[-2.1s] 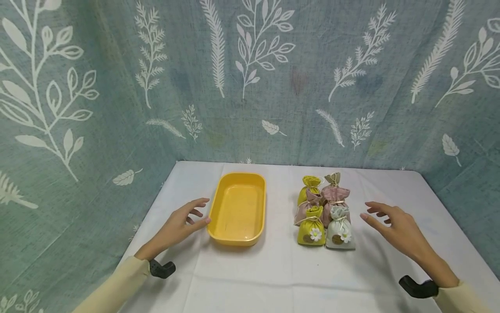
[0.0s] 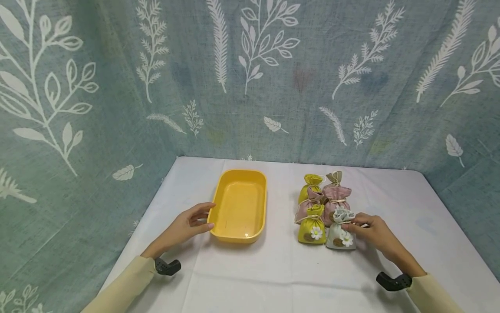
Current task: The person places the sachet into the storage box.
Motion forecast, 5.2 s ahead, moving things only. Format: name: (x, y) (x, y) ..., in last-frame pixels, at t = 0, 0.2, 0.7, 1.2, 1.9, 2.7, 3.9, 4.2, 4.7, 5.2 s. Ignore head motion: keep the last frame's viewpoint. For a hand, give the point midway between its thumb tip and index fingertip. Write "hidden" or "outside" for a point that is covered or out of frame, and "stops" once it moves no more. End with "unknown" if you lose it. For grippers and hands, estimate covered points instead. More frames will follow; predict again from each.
pale white sachet with flower: (341, 233) (341, 232) (342, 222) (335, 210) (292, 193) (243, 183) (234, 181) stops
right hand: (333, 225) (334, 224) (338, 217) (329, 203) (287, 188) (234, 178) (237, 172) (255, 176) (285, 189) (305, 201)

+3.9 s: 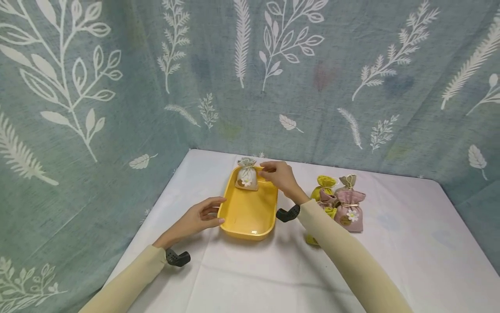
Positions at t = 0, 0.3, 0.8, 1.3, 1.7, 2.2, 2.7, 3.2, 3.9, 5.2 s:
yellow sachet with flower: (313, 237) (313, 237) (313, 237) (313, 237) (313, 237) (325, 231) (324, 234) (321, 230) (309, 213) (271, 178)
right hand: (250, 169) (269, 174) (299, 189) (319, 203) (325, 211) (319, 223) (315, 229) (313, 227) (304, 212) (264, 171)

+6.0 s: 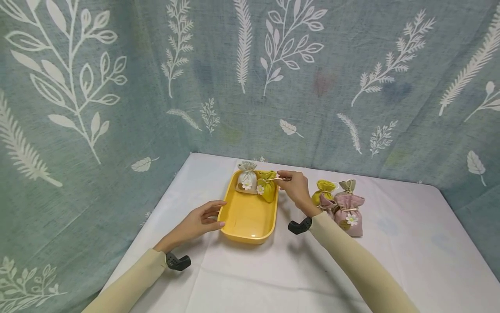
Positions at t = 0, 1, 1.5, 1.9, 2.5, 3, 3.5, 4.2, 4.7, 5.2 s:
pink sachet with flower: (349, 217) (349, 217) (349, 217) (349, 217) (353, 216) (356, 222) (357, 220) (347, 217) (325, 212) (300, 202)
right hand: (267, 176) (314, 190) (337, 201) (348, 209) (345, 209) (344, 216) (348, 213) (338, 210) (317, 204) (293, 197)

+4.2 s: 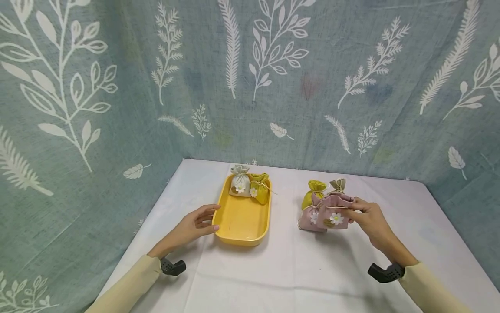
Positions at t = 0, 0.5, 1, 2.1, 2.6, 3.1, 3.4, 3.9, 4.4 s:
pink sachet with flower: (334, 213) (314, 209) (290, 201) (244, 193) (239, 195) stops
right hand: (328, 208) (308, 203) (285, 197) (236, 191) (235, 187) (256, 186) (277, 189) (310, 199) (316, 203)

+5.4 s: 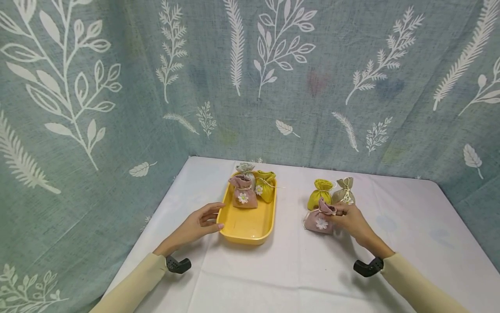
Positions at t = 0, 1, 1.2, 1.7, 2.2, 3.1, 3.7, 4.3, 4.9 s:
pink sachet with flower: (321, 218) (322, 215) (320, 213) (313, 206) (300, 200) (269, 194) (263, 201) (264, 205) (264, 205)
right hand: (312, 214) (314, 208) (311, 208) (304, 200) (290, 195) (260, 186) (256, 192) (276, 195) (315, 191)

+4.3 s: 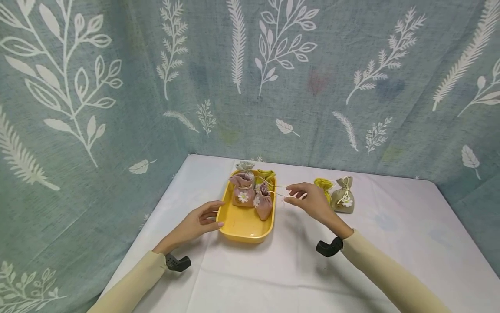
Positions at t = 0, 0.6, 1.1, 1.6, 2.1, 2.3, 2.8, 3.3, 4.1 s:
beige sachet with flower: (343, 197) (343, 197) (343, 197) (343, 197) (346, 197) (346, 198) (351, 199) (352, 204) (337, 207)
right hand: (276, 194) (315, 190) (337, 188) (337, 188) (336, 189) (336, 191) (340, 192) (339, 195) (322, 195)

